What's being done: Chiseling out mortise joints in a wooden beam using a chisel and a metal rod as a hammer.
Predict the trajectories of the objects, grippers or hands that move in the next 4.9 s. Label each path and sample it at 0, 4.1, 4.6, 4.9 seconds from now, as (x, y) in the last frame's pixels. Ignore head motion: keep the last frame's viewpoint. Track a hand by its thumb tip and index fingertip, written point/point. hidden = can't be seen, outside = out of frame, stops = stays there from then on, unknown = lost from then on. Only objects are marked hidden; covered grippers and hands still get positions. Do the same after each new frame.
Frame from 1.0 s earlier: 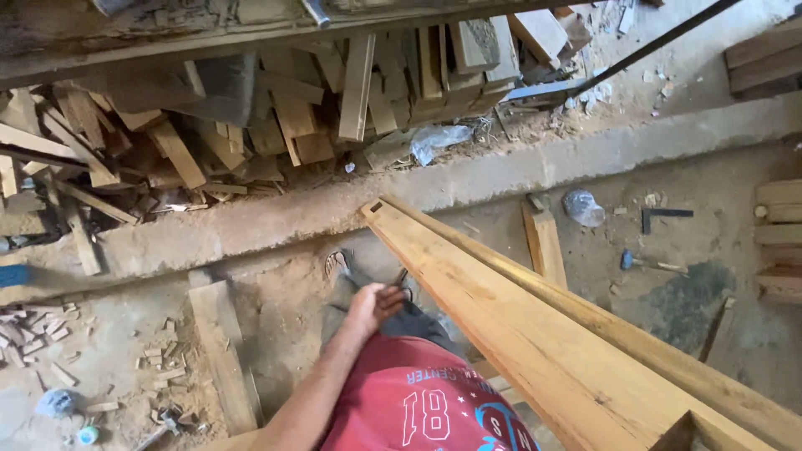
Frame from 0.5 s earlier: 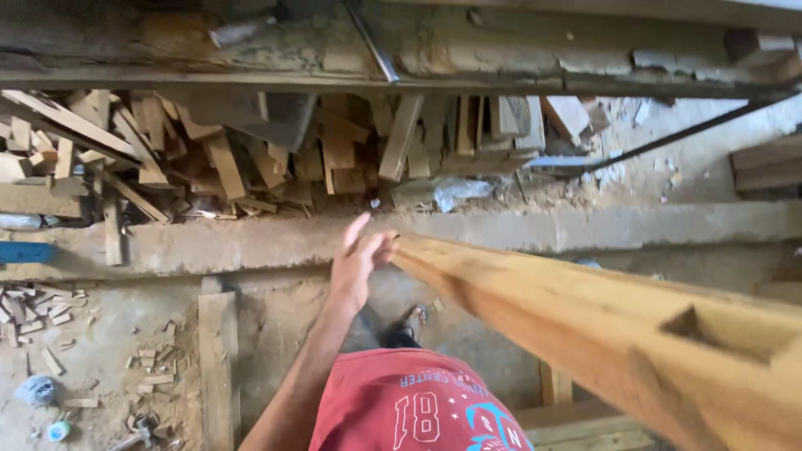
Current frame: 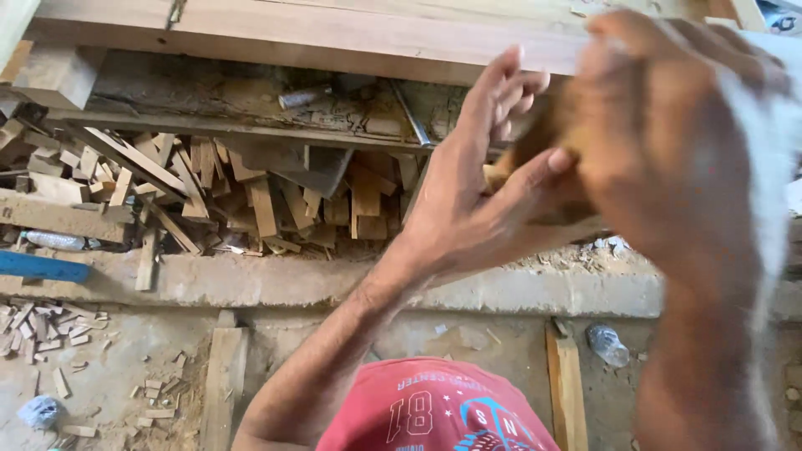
mortised wooden beam: (551, 144) (559, 185) (597, 112) (595, 100)
right hand: (595, 43)/(583, 30) (646, 161)/(629, 165) (669, 134)/(651, 142) (676, 118)/(654, 137)

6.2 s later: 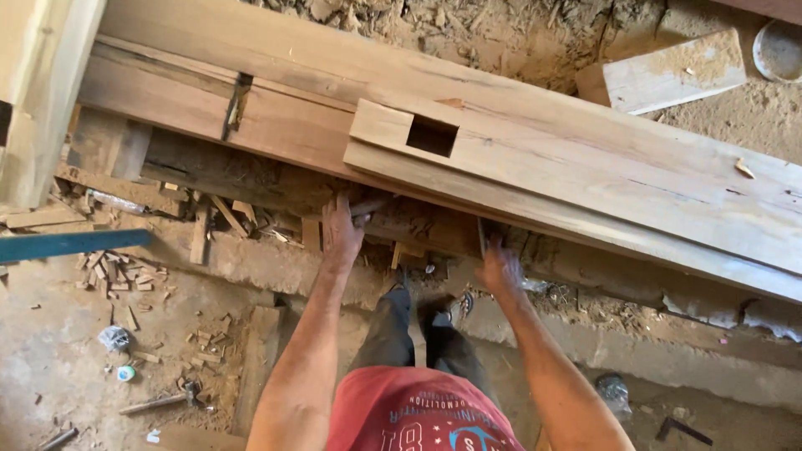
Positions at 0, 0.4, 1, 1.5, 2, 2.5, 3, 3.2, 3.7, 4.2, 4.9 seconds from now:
wooden-handled chisel: (367, 208) (363, 208) (318, 210) (331, 148) (333, 120) (259, 47) (316, 9) (369, 31) (469, 51) (484, 54) (532, 67)
metal rod: (482, 241) (487, 249) (507, 334) (574, 325) (537, 317) (562, 298) (549, 275) (549, 292) (561, 321) (566, 319) hidden
left hand: (363, 215)/(346, 191) (358, 212)/(333, 197) (249, 199)/(216, 191) (318, 44)/(312, 16) (351, 56)/(350, 44) (286, 5)/outside outside outside outside outside (611, 53)/(599, 40)
right hand: (479, 263)/(498, 230) (469, 274)/(480, 285) (492, 388)/(507, 388) (500, 375)/(505, 378) (491, 369)/(496, 369) (495, 352)/(502, 352) (493, 330)/(509, 312) (488, 341)/(501, 322) (498, 349)/(525, 314) (495, 353)/(530, 319) (773, 273)/outside

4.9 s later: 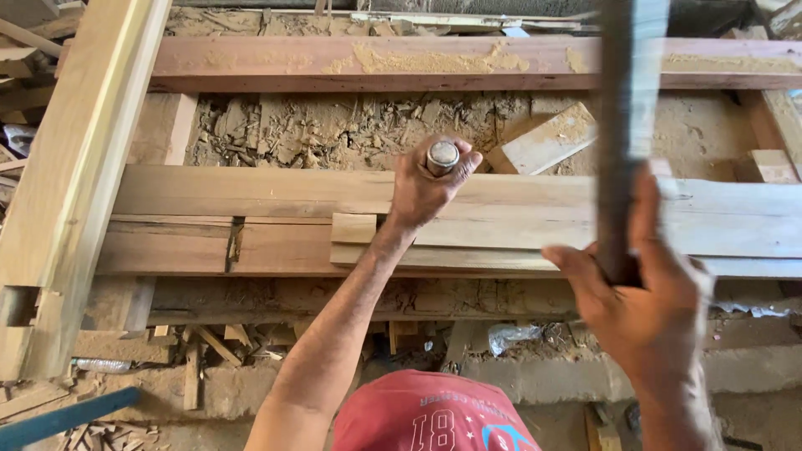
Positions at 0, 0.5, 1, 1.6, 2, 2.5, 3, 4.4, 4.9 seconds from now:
wooden-handled chisel: (436, 173) (399, 180) (376, 194) (380, 186) (377, 194) (379, 185) (387, 170) (357, 182) (363, 164)
metal rod: (624, 132) (502, 165) (657, 47) (456, 8) (375, 179) (542, 117) (706, 304) (478, 118) outside
left hand: (473, 156)/(465, 150) (429, 155)/(430, 156) (398, 155)/(399, 156) (406, 152)/(405, 153) (390, 148)/(392, 155) (405, 155)/(406, 159) (417, 132)/(415, 135) (376, 144)/(380, 144) (370, 104)/(376, 116)
right hand: (558, 248)/(652, 164) (516, 284)/(546, 219) (477, 142)/(546, 15) (413, 141)/(428, 31) (462, 249)/(428, 200) (512, 264)/(568, 199) (669, 233)/(677, 250) (499, 267)/(531, 197) (516, 18)/(531, 45)

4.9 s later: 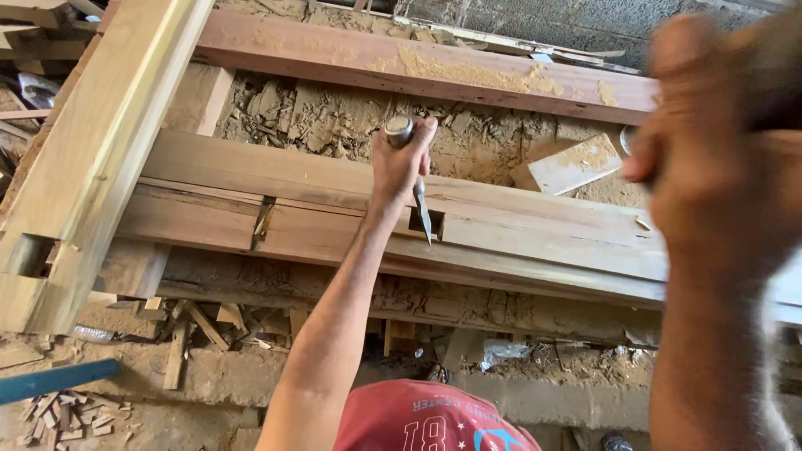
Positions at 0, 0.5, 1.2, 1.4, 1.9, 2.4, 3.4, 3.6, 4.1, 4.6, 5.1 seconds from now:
wooden-handled chisel: (415, 182) (415, 196) (415, 194) (418, 201) (418, 206) (440, 199) (465, 177) (463, 183) (458, 191) (427, 198) (437, 198)
metal rod: (767, 78) (411, 85) (454, 80) (406, 160) (490, 169) (617, 159) (595, 126) (514, 149) (493, 181) (509, 185) (543, 253)
left hand: (432, 126)/(433, 137) (434, 156)/(433, 158) (429, 155)/(430, 154) (423, 158)/(424, 154) (439, 174)/(438, 172) (471, 167)/(467, 169) (504, 160)/(498, 153) (501, 170)/(493, 164) (493, 183)/(492, 176) (452, 169)/(451, 170) (461, 163)/(420, 135)
right hand: (679, 88)/(684, 111) (475, 182)/(474, 114) (470, 182)/(479, 106) (488, 217)/(451, 169) (533, 288)/(551, 228) (592, 291)/(664, 236) (582, 224)/(620, 149) (542, 253)/(551, 184) (541, 276)/(533, 216) (547, 298)/(569, 230) (532, 349)/(572, 296)

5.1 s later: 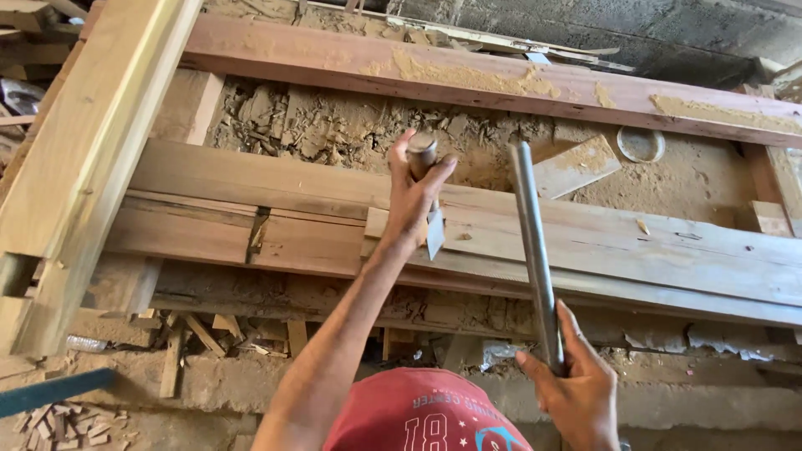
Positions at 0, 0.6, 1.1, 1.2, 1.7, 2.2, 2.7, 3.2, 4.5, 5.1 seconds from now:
wooden-handled chisel: (429, 198) (438, 190) (437, 193) (435, 194) (439, 193) (490, 215) (501, 221) (493, 217) (444, 186) (443, 190)
metal rod: (536, 257) (560, 262) (684, 190) (709, 294) (501, 204) (767, 418) (645, 218) (553, 206) hidden (696, 265)
left hand: (453, 162)/(412, 132) (494, 174)/(484, 175) (488, 183)/(481, 179) (484, 195)/(478, 187) (476, 193)/(482, 184) (537, 231)/(531, 220) (539, 242)/(533, 229) (532, 237)/(528, 223) (486, 179)/(482, 177) (482, 180)/(480, 175)
right hand: (524, 355)/(566, 301) (527, 370)/(567, 317) (595, 357)/(652, 297) (627, 346)/(666, 309) (510, 317)/(538, 257) (627, 355)/(695, 319) (589, 328)/(648, 276) (543, 319)/(584, 263) unknown

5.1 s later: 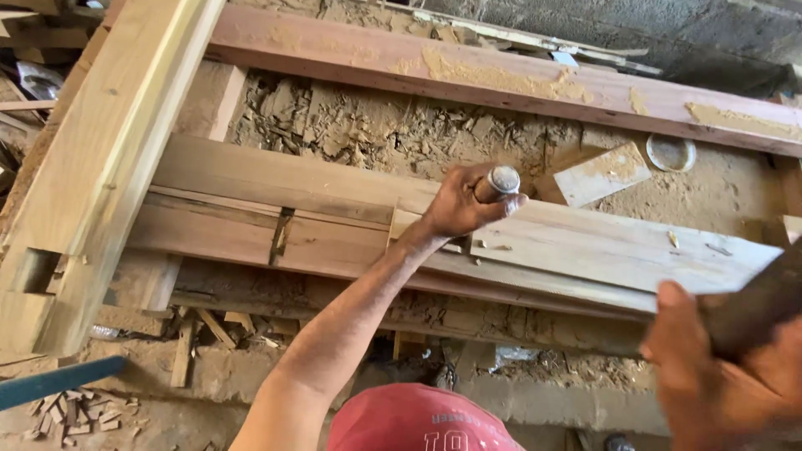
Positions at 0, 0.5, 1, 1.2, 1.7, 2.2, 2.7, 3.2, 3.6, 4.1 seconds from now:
wooden-handled chisel: (476, 207) (480, 192) (541, 222) (545, 234) (550, 242) (543, 252) (540, 247) (499, 232) (483, 228) (486, 199)
metal rod: (756, 307) (539, 297) (717, 342) outside outside (731, 275) (619, 287) outside (538, 223) (534, 351)
left hand: (518, 199)/(515, 193) (522, 175)/(515, 170) (584, 229)/(589, 207) (589, 248)/(587, 238) (592, 270)/(571, 254) (580, 278)/(567, 259) (574, 274)/(562, 259) (547, 234)/(537, 225) (527, 230)/(524, 218) (527, 181)/(518, 171)
right hand: (598, 315)/(647, 261) (549, 391)/(581, 344) (707, 434)/(725, 427) (700, 346)/(702, 355) (749, 381)/(783, 357) (654, 380)/(710, 333) (597, 384)/(642, 334) (652, 376)/(711, 320) (588, 329)/(608, 268) (520, 421)/(542, 385)

